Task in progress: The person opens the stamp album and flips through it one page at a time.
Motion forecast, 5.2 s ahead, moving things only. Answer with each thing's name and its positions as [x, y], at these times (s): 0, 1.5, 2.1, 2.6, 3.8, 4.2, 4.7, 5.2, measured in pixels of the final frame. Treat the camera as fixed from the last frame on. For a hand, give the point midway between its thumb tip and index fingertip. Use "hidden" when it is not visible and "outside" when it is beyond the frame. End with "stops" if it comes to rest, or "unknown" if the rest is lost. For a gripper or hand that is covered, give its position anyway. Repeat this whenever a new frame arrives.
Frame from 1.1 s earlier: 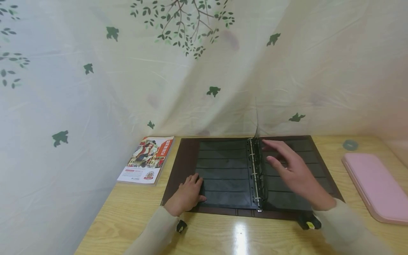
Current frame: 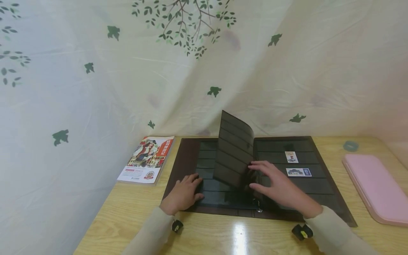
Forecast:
black stamp album page: [235, 151] [233, 168] [233, 168] [231, 169] [225, 174] stops
left hand: [204, 186] [214, 185] [212, 186] [209, 186] [206, 191] [206, 190] unknown
right hand: [249, 176] [253, 178] [259, 180] [254, 178] [269, 175] [293, 177] [310, 181] [314, 177]

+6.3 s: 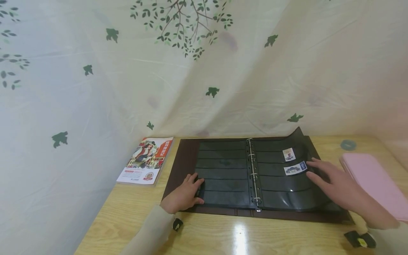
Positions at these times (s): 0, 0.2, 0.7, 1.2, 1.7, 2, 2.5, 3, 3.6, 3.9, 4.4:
black album page with two white stamps: [289, 171] [286, 169] [276, 168] [268, 164] [258, 155] [241, 145] [228, 165] [232, 169] [232, 169] [227, 169] [223, 174]
left hand: [205, 191] [205, 190] [205, 190] [205, 190] [205, 190] [205, 190] [199, 178] [214, 186] [213, 187] [208, 186] [204, 190]
right hand: [307, 167] [300, 166] [286, 159] [276, 157] [268, 153] [251, 163] [244, 184] [246, 183] [259, 181] [254, 178] [261, 171]

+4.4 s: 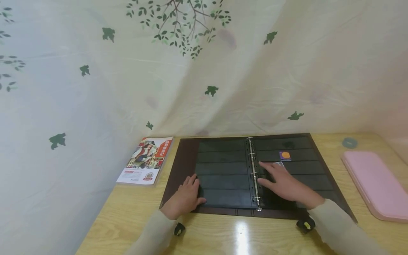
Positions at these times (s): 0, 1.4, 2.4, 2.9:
black album page with orange and grey stamps: [291, 170] [286, 168] [244, 144] hidden
right hand: [261, 171] [305, 163] [254, 161] unknown

